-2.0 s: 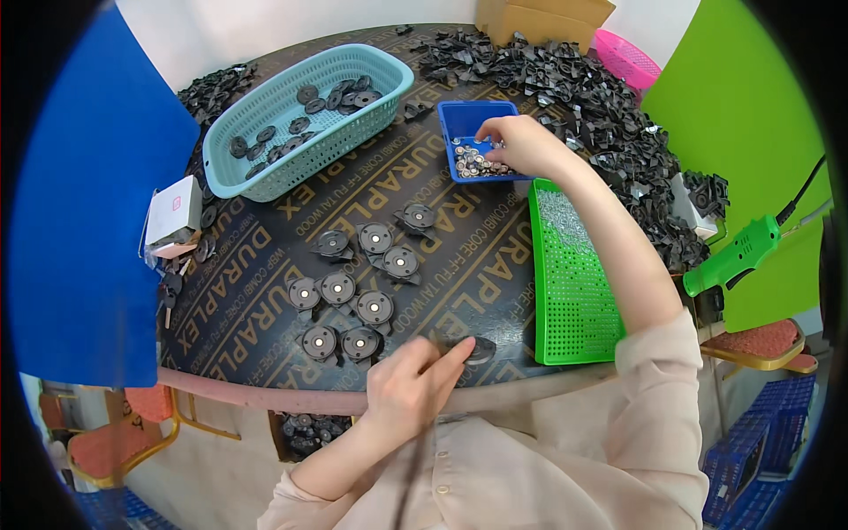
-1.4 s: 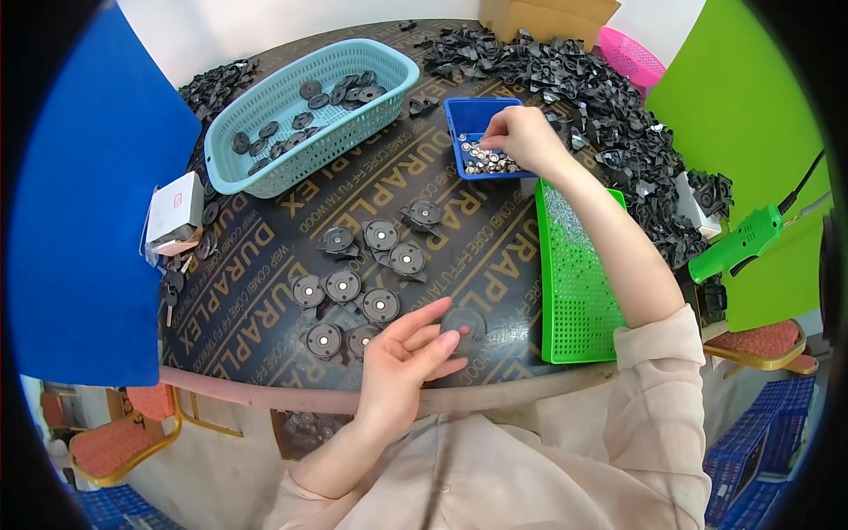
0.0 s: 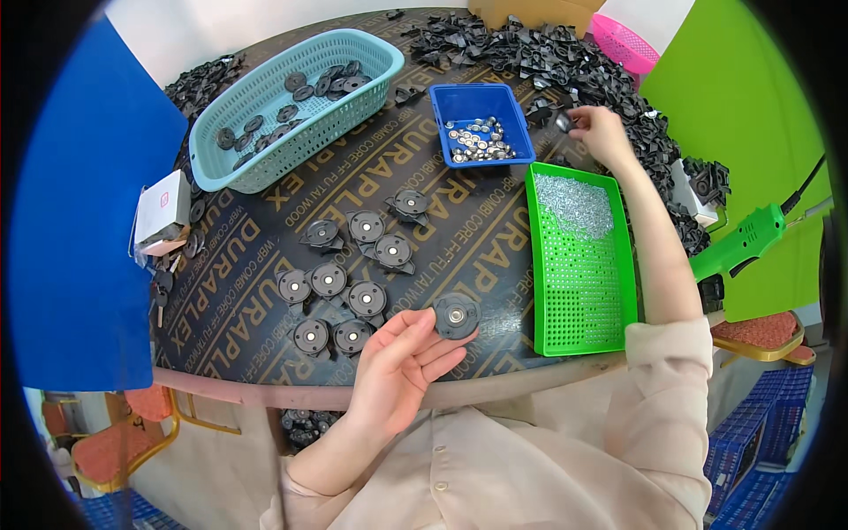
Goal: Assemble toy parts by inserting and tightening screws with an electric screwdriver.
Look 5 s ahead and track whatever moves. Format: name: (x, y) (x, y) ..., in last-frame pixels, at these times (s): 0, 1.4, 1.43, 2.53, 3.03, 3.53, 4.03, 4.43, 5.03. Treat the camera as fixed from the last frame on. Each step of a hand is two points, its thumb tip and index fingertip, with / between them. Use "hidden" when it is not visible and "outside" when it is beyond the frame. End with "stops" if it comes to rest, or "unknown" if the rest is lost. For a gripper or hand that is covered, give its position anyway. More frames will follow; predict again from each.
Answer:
black winged plastic part: (566, 122) (465, 348) (464, 348) (339, 185) stops
handful of black round discs: hidden hidden hidden hidden hidden (335, 96) (329, 102) (328, 97) (516, 337)
left hand: (420, 315)/(434, 315) (427, 333)/(440, 336) (425, 333)/(439, 335) (255, 148)/(256, 130) (308, 139)/(302, 106) (347, 125)/(329, 89) (332, 127)/(337, 101) (321, 113)/(321, 92) (483, 352)/(511, 333)
right hand: (571, 136)/(567, 114) (494, 351)/(472, 336) (492, 351)/(471, 336) (613, 310)/(614, 301) (617, 304)/(620, 294) (628, 311)/(632, 301) (631, 316)/(632, 311) (627, 323)/(629, 314) (627, 307)/(626, 300)

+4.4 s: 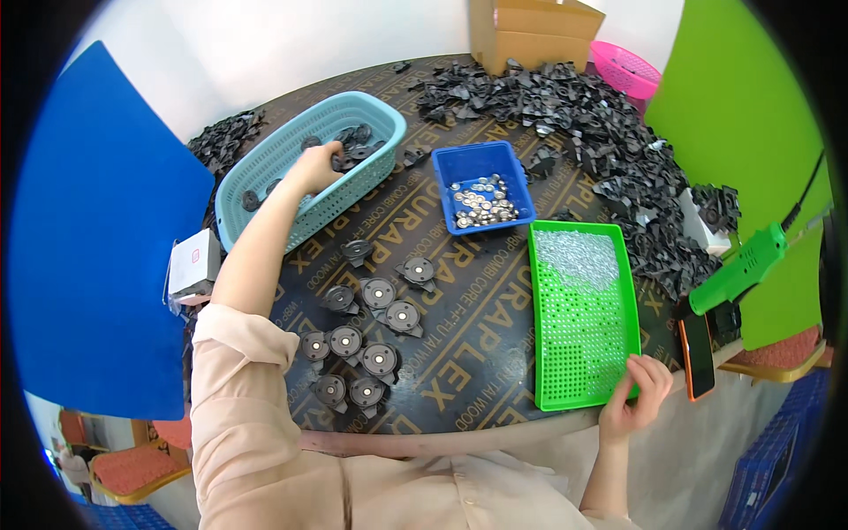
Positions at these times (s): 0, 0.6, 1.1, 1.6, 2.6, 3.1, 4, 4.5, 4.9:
handful of black round discs: (341, 162) (503, 383) (524, 396) (489, 397) stops
black round disc: hidden hidden hidden hidden (466, 378) (444, 355) (445, 364) (457, 374) (366, 379)
black winged plastic part: hidden hidden hidden hidden hidden hidden (555, 189) (464, 372) (444, 408)
left hand: (337, 175)/(335, 154) (487, 405)/(514, 388) (515, 419)/(544, 380) (444, 381)/(462, 350) (441, 367)/(461, 355) (419, 369)/(430, 357) (421, 374)/(437, 361) (445, 379)/(462, 362) (432, 395)/(438, 374)
right hand: (633, 370)/(633, 362) (634, 354)/(631, 348) (512, 215)/(497, 195) (479, 196)/(473, 195) (471, 370)/(470, 361) (479, 289)/(475, 271) (561, 187)/(565, 179) (488, 381)/(489, 350) (484, 398)/(476, 354)

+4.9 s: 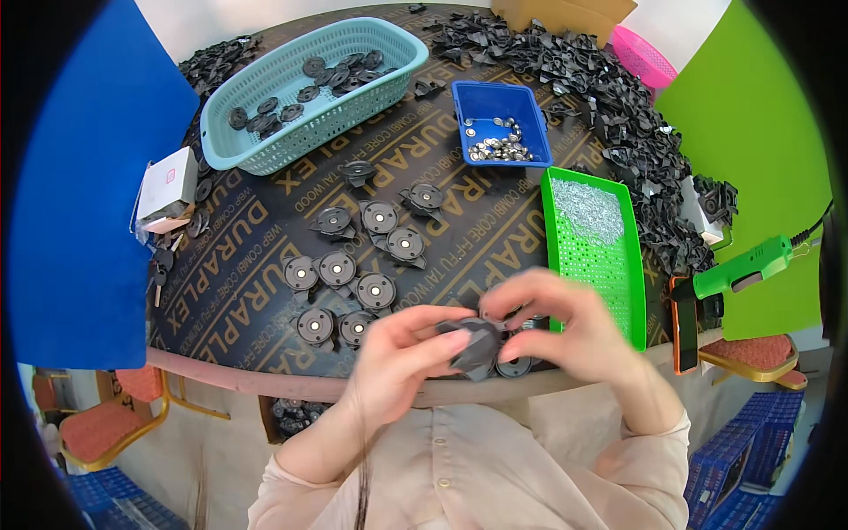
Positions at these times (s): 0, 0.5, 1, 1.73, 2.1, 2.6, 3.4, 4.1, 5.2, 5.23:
black round disc: (375, 310) (280, 308) (265, 325) (263, 315) stops
black winged plastic part: (473, 344) (283, 321) (270, 336) stops
black round disc: hidden (457, 347) (457, 347) (457, 347) (460, 346) (472, 325) (479, 304) (479, 309) (486, 318) (485, 319)
small silver metal insert: hidden hidden hidden hidden hidden (509, 127) (503, 200) (488, 308) hidden hidden
left hand: (447, 333)/(453, 310) (272, 340)/(276, 320) (269, 344)/(274, 333) (278, 342)/(269, 324) (478, 371)/(478, 334) (470, 337)/(471, 311) (462, 310)/(472, 276) (452, 301)/(473, 299) (460, 312)/(480, 307) (460, 313)/(480, 308)
right hand: (507, 339)/(503, 289) (498, 155)/(489, 136) (510, 137)/(504, 119) (500, 139)/(496, 132) (505, 133)/(498, 119) (515, 130)/(508, 122) (476, 300)/(484, 290) (639, 199)/(638, 200) (518, 328)/(521, 307) (517, 328)/(520, 310)

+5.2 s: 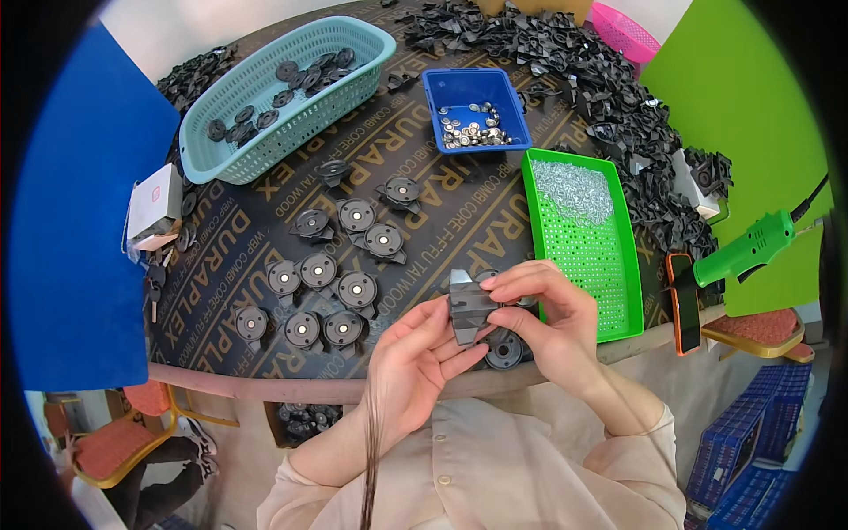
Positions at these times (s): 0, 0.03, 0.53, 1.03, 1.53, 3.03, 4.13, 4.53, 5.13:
black round disc: (464, 310) (463, 310) (448, 270) (434, 233) stops
black winged plastic part: (469, 306) (470, 306) (475, 280) (434, 248) stops
black round disc: hidden hidden hidden (442, 339) (446, 338) (456, 304) (466, 333) (422, 295) (413, 288)
small silver metal insert: hidden hidden hidden hidden (473, 108) (456, 304) (430, 296) (421, 293) (413, 288)
black winged plastic part: hidden hidden hidden hidden hidden (595, 132) (470, 326) (432, 311) (423, 305)
left hand: (436, 306)/(458, 299) (436, 306)/(458, 299) (459, 310)/(473, 294) (412, 296)/(435, 266) (440, 360)/(451, 319) (424, 305)/(444, 295) (443, 328)/(452, 316) (413, 328)/(422, 299) (447, 377)/(457, 348)
right hand: (498, 318)/(497, 296) (498, 318)/(498, 299) (485, 139)/(478, 119) (464, 129)/(462, 122) (480, 112)/(483, 112) (611, 134)/(606, 120) (497, 334)/(493, 304) (462, 139)/(461, 120) (476, 114)/(476, 102)

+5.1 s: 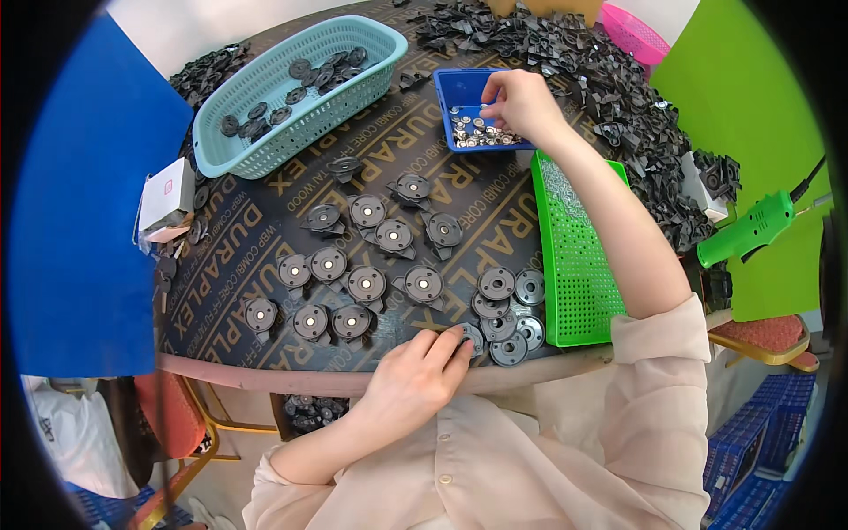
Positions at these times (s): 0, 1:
small silver metal insert: (485, 109) (479, 343)
left hand: (453, 373)/(464, 344) (488, 365)/(462, 278)
right hand: (488, 115)/(488, 102) (485, 340)/(483, 331)

